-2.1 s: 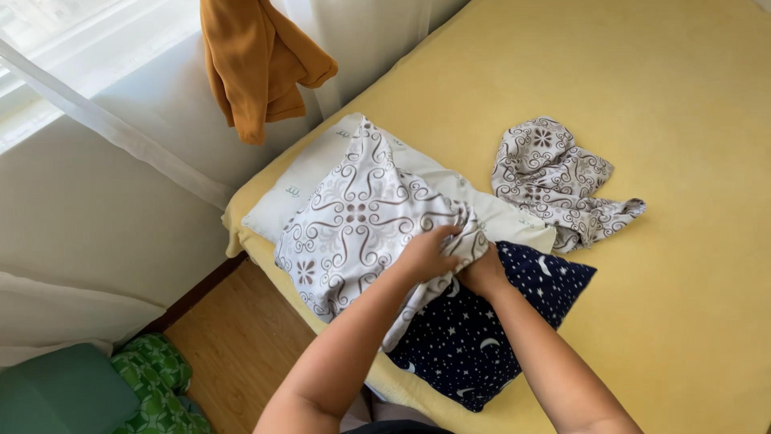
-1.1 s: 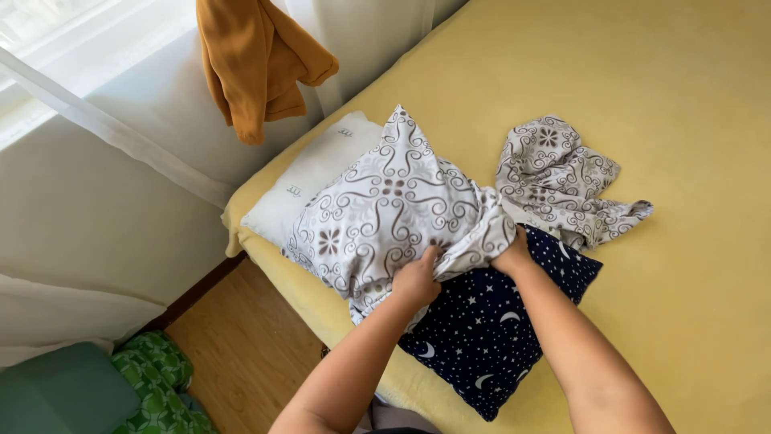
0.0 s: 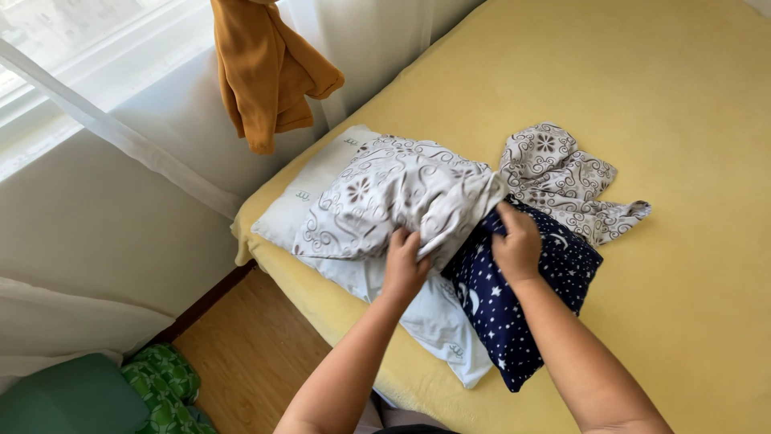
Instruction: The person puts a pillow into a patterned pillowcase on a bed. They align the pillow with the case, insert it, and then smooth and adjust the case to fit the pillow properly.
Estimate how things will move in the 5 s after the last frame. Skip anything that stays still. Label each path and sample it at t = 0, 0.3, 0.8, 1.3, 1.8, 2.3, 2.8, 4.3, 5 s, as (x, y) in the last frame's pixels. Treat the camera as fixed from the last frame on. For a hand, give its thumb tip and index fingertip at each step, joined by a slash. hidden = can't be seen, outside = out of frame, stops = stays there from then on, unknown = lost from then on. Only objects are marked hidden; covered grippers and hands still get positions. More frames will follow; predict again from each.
navy pillow with moons and stars: (524, 289) (540, 293) (490, 306) (512, 300) (491, 312) (477, 320) (473, 334) (522, 264) (501, 282)
white pillowcase with brown swirls: (398, 199) (438, 159) (435, 192) (420, 205) (415, 207) (408, 203) (405, 204) (412, 184) (395, 184)
left hand: (429, 258)/(425, 232) (478, 239)/(486, 213) (422, 264)/(411, 238) (438, 263)/(433, 256) (393, 299)/(377, 305) (447, 268)/(437, 231) (482, 263)/(483, 236) (439, 290)/(440, 254) (436, 290)/(424, 249)
right hand: (496, 231)/(495, 212) (556, 221)/(565, 195) (432, 276)/(457, 240) (438, 278)/(449, 234) (522, 245)/(527, 235) (490, 266)/(495, 259) (471, 291)/(479, 269) (486, 267)/(491, 231) (439, 297)/(437, 275)

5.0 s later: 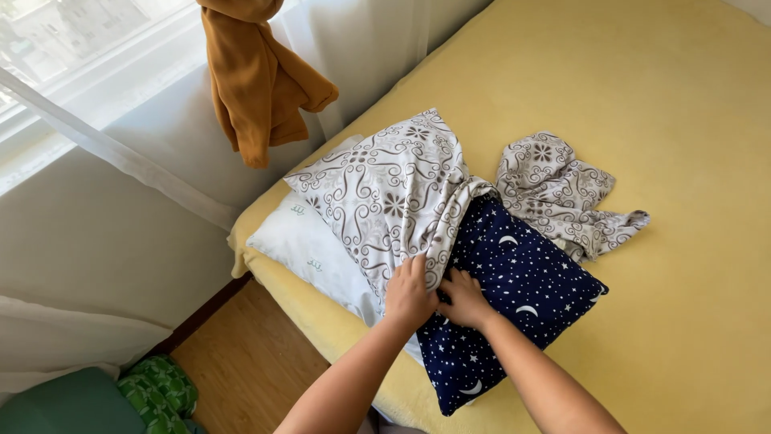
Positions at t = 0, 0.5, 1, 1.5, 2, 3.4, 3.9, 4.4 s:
navy pillow with moons and stars: (500, 289) (487, 303) (458, 321) (476, 332) (482, 324) (492, 309) (493, 266) (493, 246)
white pillowcase with brown swirls: (392, 193) (392, 202) (374, 190) (401, 206) (396, 201) (411, 203) (413, 193) (398, 186)
left hand: (434, 299)/(422, 258) (407, 304)/(414, 281) (430, 244)/(412, 207) (480, 263)/(482, 243) (450, 258)/(445, 250) (392, 299)/(382, 294) (407, 286)/(385, 261) (434, 291)/(412, 277)
right hand: (437, 305)/(435, 283) (513, 259)/(547, 220) (458, 277)/(460, 265) (477, 263)/(479, 240) (545, 316)/(588, 284) (504, 330)/(525, 303) (530, 265)/(515, 256) (521, 232)/(500, 218)

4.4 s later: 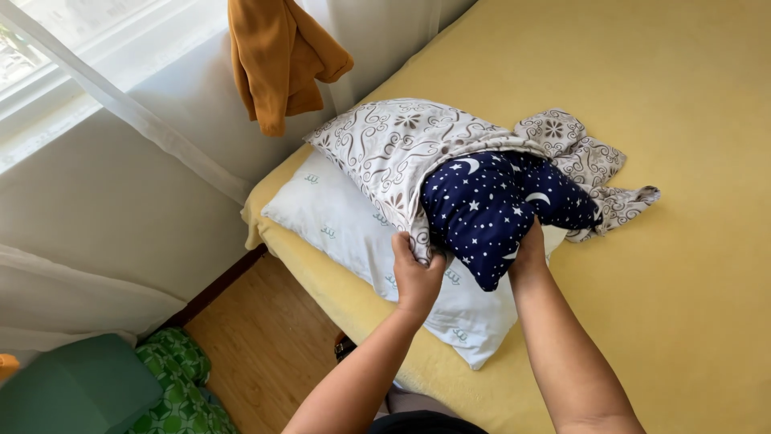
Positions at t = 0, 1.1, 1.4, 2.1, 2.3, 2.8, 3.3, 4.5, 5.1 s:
navy pillow with moons and stars: (494, 207) (461, 227) (471, 220) (460, 221) (458, 219) (496, 246) (506, 234) (471, 219) (488, 205)
white pillowcase with brown swirls: (404, 151) (405, 156) (400, 151) (395, 156) (394, 155) (413, 162) (412, 165) (411, 159) (411, 155)
left hand: (437, 251)/(415, 239) (390, 259)/(400, 259) (430, 246)/(385, 247) (428, 265)/(377, 251) (410, 238)/(382, 236) (409, 245)/(408, 200) (451, 292)/(472, 251) (382, 227)/(382, 199) (403, 253)/(399, 207)
right hand: (520, 193)/(501, 181) (473, 237)/(455, 244) (495, 218)/(482, 220) (458, 221)/(424, 221) (451, 234)/(431, 235) (489, 287)/(489, 261) (476, 298)/(477, 297) (528, 283)/(517, 271) (542, 269)/(543, 259)

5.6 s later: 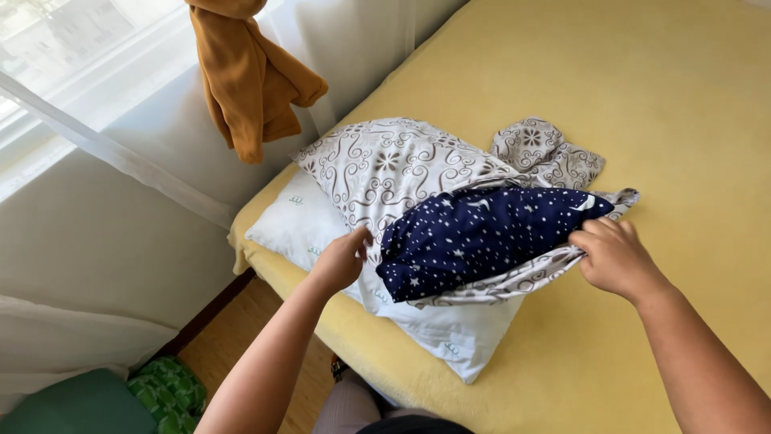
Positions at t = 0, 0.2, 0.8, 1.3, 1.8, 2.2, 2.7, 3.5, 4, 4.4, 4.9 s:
navy pillow with moons and stars: (482, 239) (485, 241) (448, 268) (450, 261) (438, 251) (424, 226) (453, 257) (471, 262) (458, 265) (486, 263) (484, 272)
white pillowcase with brown swirls: (398, 178) (401, 180) (400, 192) (405, 194) (405, 194) (407, 201) (421, 215) (428, 222) (424, 225) stops
left hand: (358, 256)/(373, 243) (423, 257)/(449, 227) (483, 343)/(512, 306) (489, 338)/(481, 315) (386, 332)/(378, 313) (347, 266)/(346, 270) (416, 340)/(415, 306) (440, 304)/(455, 294) (412, 302)/(414, 295) (424, 271)/(422, 266) (416, 348)/(422, 311)
right hand: (590, 250)/(577, 243) (564, 265)/(554, 251) (540, 282)/(533, 274) (548, 256)/(538, 257) (536, 250)/(528, 244) (511, 256)/(512, 252) (541, 252)/(532, 251) (513, 299)/(506, 291) (490, 253)/(491, 247) (438, 295)/(428, 297) (449, 314)/(437, 313)

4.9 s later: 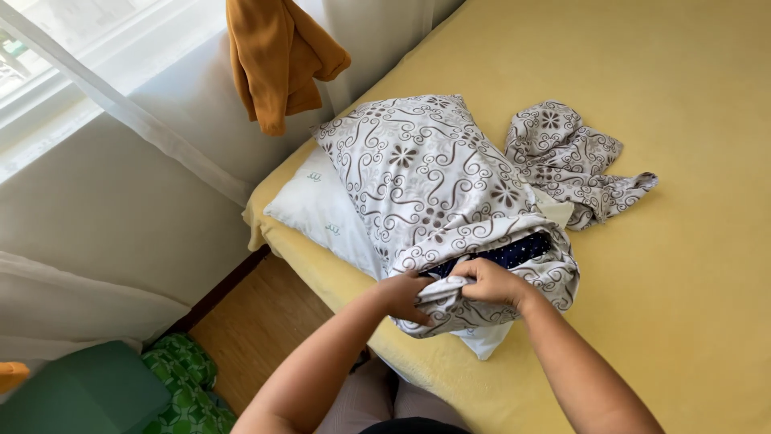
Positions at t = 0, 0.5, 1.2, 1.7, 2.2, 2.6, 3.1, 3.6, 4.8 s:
navy pillow with moons and stars: (500, 253) (462, 272) (475, 271) (454, 289) (474, 289) (498, 268) (480, 261) (511, 282) hidden
white pillowcase with brown swirls: (440, 207) (433, 211) (422, 213) (424, 208) (435, 215) (447, 210) (443, 213) (450, 220) (455, 234)
left hand: (431, 326)/(436, 291) (399, 312)/(385, 297) (439, 330)/(446, 283) (441, 320)/(450, 309) (447, 346)/(448, 307) (431, 325)/(433, 302) (424, 303)/(400, 272) (423, 308)/(411, 284) (399, 373)/(406, 341)
right hand: (463, 294)/(451, 292) (479, 308)/(481, 293) (478, 310)/(475, 298) (531, 295)/(521, 284) (559, 286)/(547, 282) (582, 264)/(578, 232) (545, 251)/(564, 219) (575, 238)/(574, 228) (612, 327)/(616, 328)

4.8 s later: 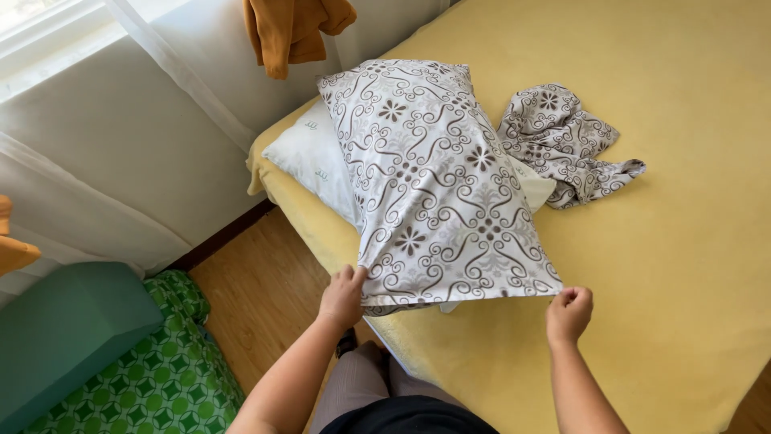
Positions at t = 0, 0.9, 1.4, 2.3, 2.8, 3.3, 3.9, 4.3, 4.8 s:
white pillowcase with brown swirls: (434, 193) (455, 175) (448, 189) (542, 174) (513, 245) (526, 216) (460, 240) (458, 249) (499, 242)
left hand: (360, 299)/(370, 272) (434, 300)/(438, 287) (406, 292)/(407, 284) (365, 179)/(385, 185) (421, 231)/(415, 230) (386, 77)/(378, 77) (372, 243)/(339, 220) (370, 247)/(330, 221) (354, 203)/(353, 199)
right hand: (564, 292)/(567, 292) (528, 238)/(536, 196) (507, 282)/(529, 275) (598, 169)/(595, 155) (640, 315)/(631, 291) unknown

